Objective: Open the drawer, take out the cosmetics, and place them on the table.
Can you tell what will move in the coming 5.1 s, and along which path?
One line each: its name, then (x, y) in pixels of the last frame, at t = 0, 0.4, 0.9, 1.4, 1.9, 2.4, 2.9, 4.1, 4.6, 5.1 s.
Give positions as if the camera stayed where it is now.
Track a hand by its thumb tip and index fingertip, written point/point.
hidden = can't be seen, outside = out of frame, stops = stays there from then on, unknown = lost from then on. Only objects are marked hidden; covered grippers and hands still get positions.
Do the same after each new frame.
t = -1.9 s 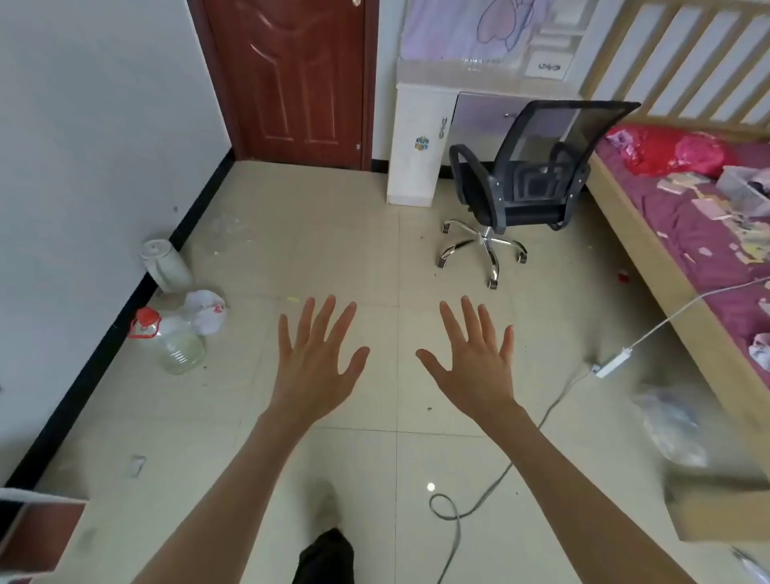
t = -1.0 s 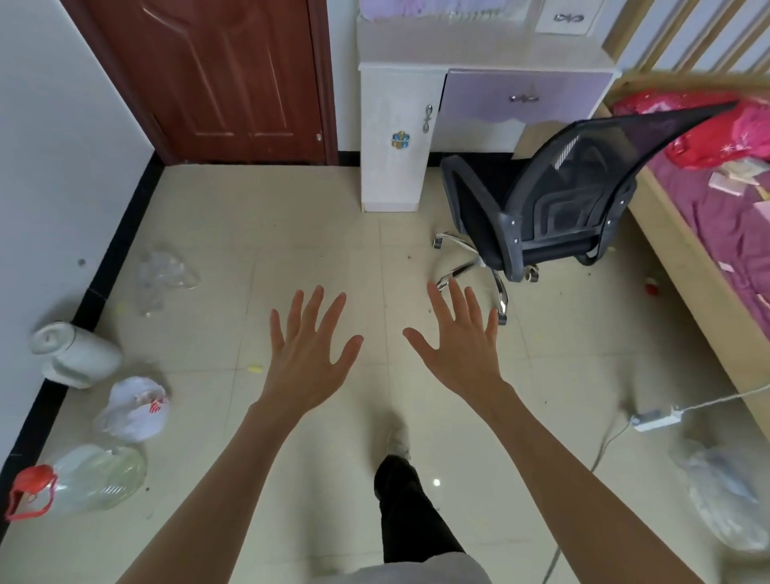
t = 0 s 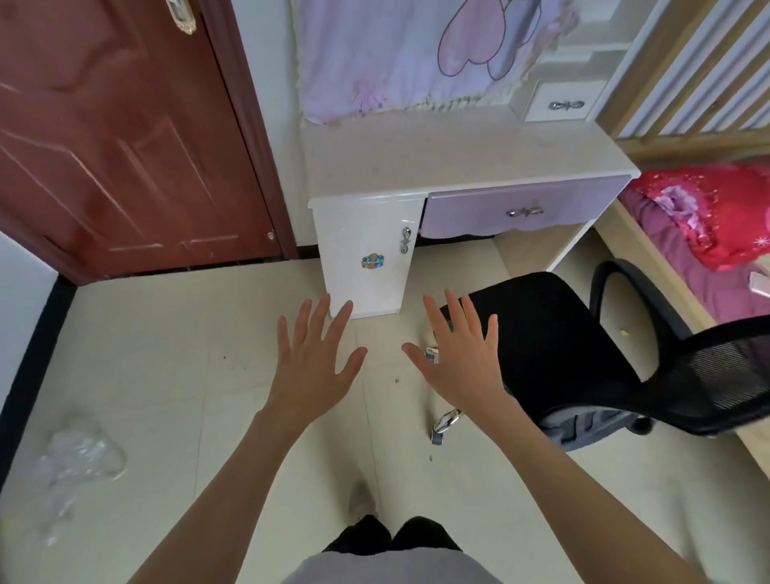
lilac-fronted desk drawer: (523, 208) (523, 208) (523, 208) (523, 208) (524, 210) (526, 205) (524, 213) (519, 220) stops
left hand: (362, 346)/(344, 303) (377, 248)/(367, 228) (429, 162)/(429, 151) (456, 180)/(467, 175) (475, 180)/(484, 179) stops
right hand: (406, 339)/(428, 287) (411, 247)/(431, 213) (455, 178)/(476, 159) (480, 197)/(498, 200) (528, 202)/(516, 209) (537, 191)/(519, 211) (548, 206)/(529, 218) (534, 225)/(532, 219) (513, 232)/(515, 235) (514, 237)/(516, 240)

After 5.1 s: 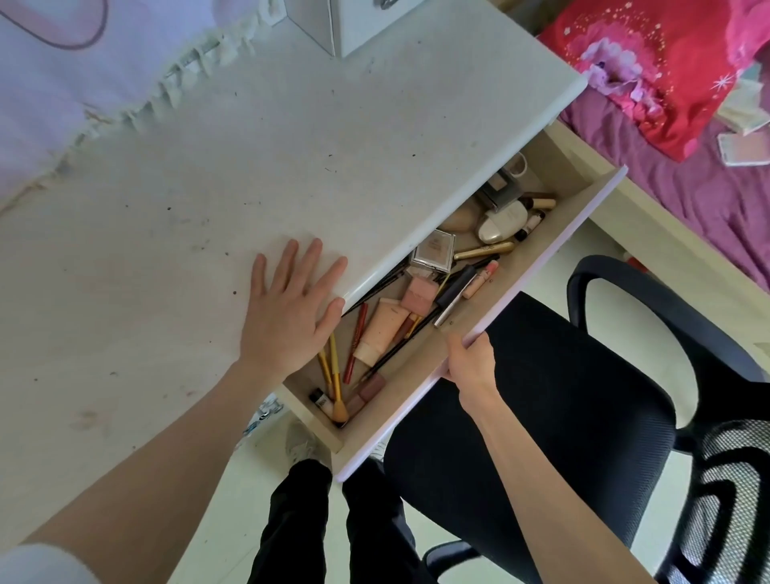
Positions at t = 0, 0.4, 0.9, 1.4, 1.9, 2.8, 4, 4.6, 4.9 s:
peach cosmetic tube: (381, 331) (381, 331) (388, 320) (389, 328) (300, 283) (160, 145) stops
pink blush compact: (420, 295) (420, 295) (415, 294) (420, 293) (389, 237) (269, 217) (38, 321) hidden hidden
pair of black makeup pencils: (379, 287) (379, 287) (379, 287) (379, 287) (379, 287) (379, 287) (379, 287) (379, 287) (405, 267)
left hand: (337, 297)/(336, 262) (337, 306)/(339, 271) (381, 348)/(391, 313) (389, 351)/(395, 312) (289, 308)/(292, 269) (150, 207)/(123, 164) (97, 357)/(72, 313) (403, 325)/(406, 285) (391, 325)/(387, 280)
right hand: (448, 336)/(454, 341) (470, 335)/(473, 330) (420, 298)/(424, 279) (419, 297)/(431, 274) (364, 243)/(383, 213) (250, 224)/(250, 187) (264, 325)/(272, 288) (437, 271)/(438, 242) (431, 265)/(433, 230)

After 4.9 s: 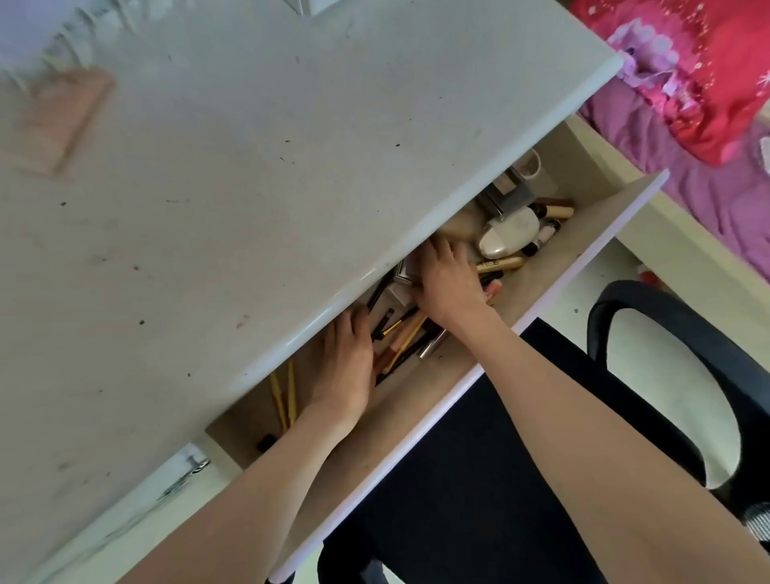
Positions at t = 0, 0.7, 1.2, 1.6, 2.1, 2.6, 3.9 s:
silver square powder compact: (411, 270) (443, 283) (341, 286) (11, 379) outside stops
pair of black makeup pencils: (379, 291) (391, 310) (115, 295) outside outside (195, 46) (225, 58)
left hand: (366, 356)/(363, 301) (376, 349)/(369, 333) (203, 333)/(223, 324) outside outside (216, 112)/(191, 61) (315, 441)/(335, 410)
right hand: (419, 284)/(423, 240) (426, 299)/(464, 251) (312, 307)/(375, 240) (36, 435)/(52, 354) (132, 278)/(188, 234) (267, 172)/(284, 117) (403, 378)/(402, 344)

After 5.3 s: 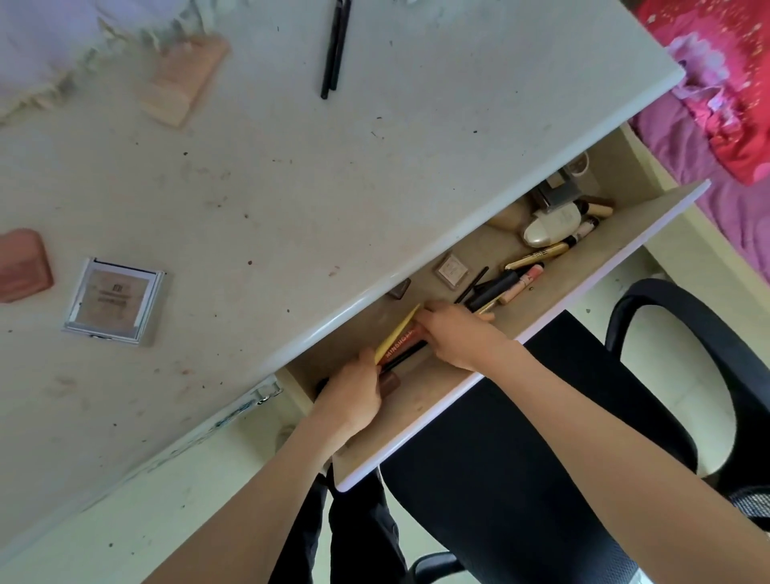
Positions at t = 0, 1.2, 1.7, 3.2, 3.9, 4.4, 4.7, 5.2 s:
pair of yellow makeup brushes: (387, 343) (337, 112) (345, 100) stops
red makeup pencil: (403, 343) (329, 27) stops
peach concealer stick: (416, 334) (389, 62) (369, 35) stops
white stick with black caps: (331, 395) (331, 395) (331, 395) hidden (356, 401) (346, 202) (296, 125) (330, 98)
pink lip gloss: (389, 383) (389, 383) (389, 383) (371, 392) (384, 391) (456, 190) (417, 113) (391, 74)
left hand: (386, 367)/(371, 362) (337, 75)/(296, 47) (330, 117)/(335, 121) (339, 401)/(335, 394) (338, 393)/(348, 386) (354, 193)/(345, 192) (291, 124)/(283, 117) (318, 91)/(294, 71)
right hand: (420, 323)/(413, 317) (391, 49)/(410, 26) (396, 126)/(399, 92) (391, 381)/(383, 376) (386, 383)/(402, 380) (448, 216)/(442, 211) (413, 98)/(427, 151) (407, 92)/(414, 84)

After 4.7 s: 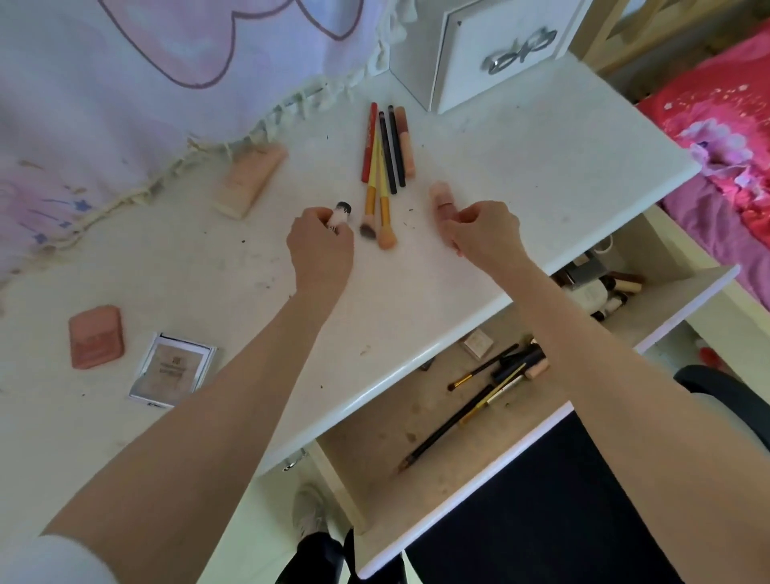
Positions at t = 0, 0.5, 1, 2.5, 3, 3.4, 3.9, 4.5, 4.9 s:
white stick with black caps: (338, 218) (368, 195) (363, 198) stops
pink lip gloss: (445, 212) (420, 176) stops
brown foundation bottle with black cap: (427, 362) (427, 362) (427, 362) (434, 395) (419, 434) (423, 426) (411, 375) (327, 271) (302, 248)
bunch of navy tube and liner pens: (511, 367) (511, 367) (510, 378) (480, 396) (465, 407) (484, 386) (520, 295) (457, 171) (453, 186)
left hand: (334, 219)/(328, 211) (359, 192)/(339, 174) (467, 434)/(488, 408) (399, 431)/(420, 395) (422, 440)/(418, 403) (428, 434)/(420, 394) (412, 333)/(402, 299) (325, 240)/(307, 229) (306, 221)/(281, 199)
right hand: (442, 200)/(454, 243) (437, 195)/(443, 185) (519, 369)/(508, 357) (498, 401)/(498, 403) (480, 417)/(478, 409) (488, 402)/(490, 399) (492, 277)/(491, 283) (439, 180)/(447, 174) (447, 196)/(454, 195)

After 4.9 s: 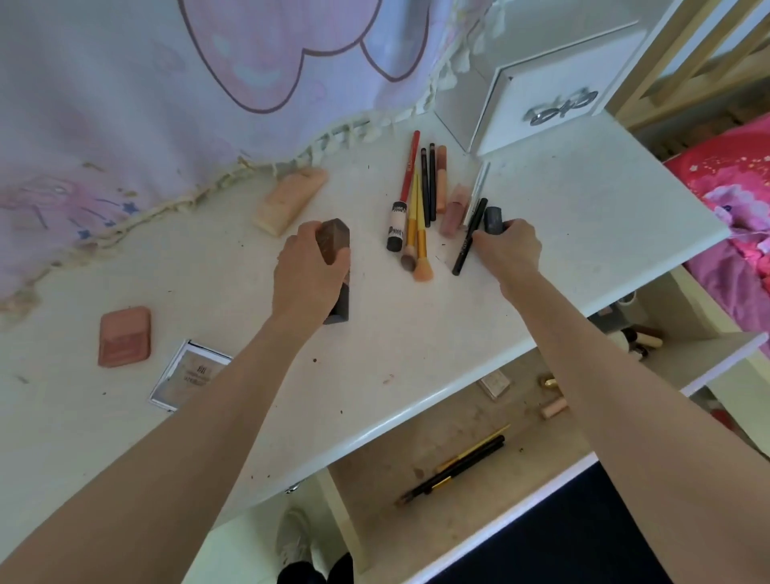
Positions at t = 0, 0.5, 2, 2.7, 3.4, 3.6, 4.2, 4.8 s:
brown foundation bottle with black cap: (334, 270) (303, 214) (291, 228) stops
bunch of thin black and gold brushes: (455, 466) (455, 466) (477, 460) (468, 471) (402, 279) (414, 228) (423, 213) (423, 211)
gold mascara tube: (549, 382) (549, 382) (554, 401) (523, 416) (528, 292) (499, 242) (455, 213) (446, 235)
slim peach-pink lip tube: (555, 408) (555, 408) (540, 416) (499, 422) (524, 243) (487, 194) (461, 175) (461, 168)
left hand: (343, 244)/(320, 220) (306, 220)/(296, 206) (466, 466)/(459, 454) (463, 477)/(457, 476) (417, 259)/(429, 254) (421, 216)/(425, 213) (405, 166)/(414, 168) (429, 236)/(427, 206)
right hand: (480, 233)/(487, 233) (484, 266)/(502, 244) (558, 391)/(555, 382) (516, 419)/(526, 427) (512, 262)/(516, 267) (481, 205)/(488, 214) (470, 149)/(458, 150) (477, 245)/(481, 215)

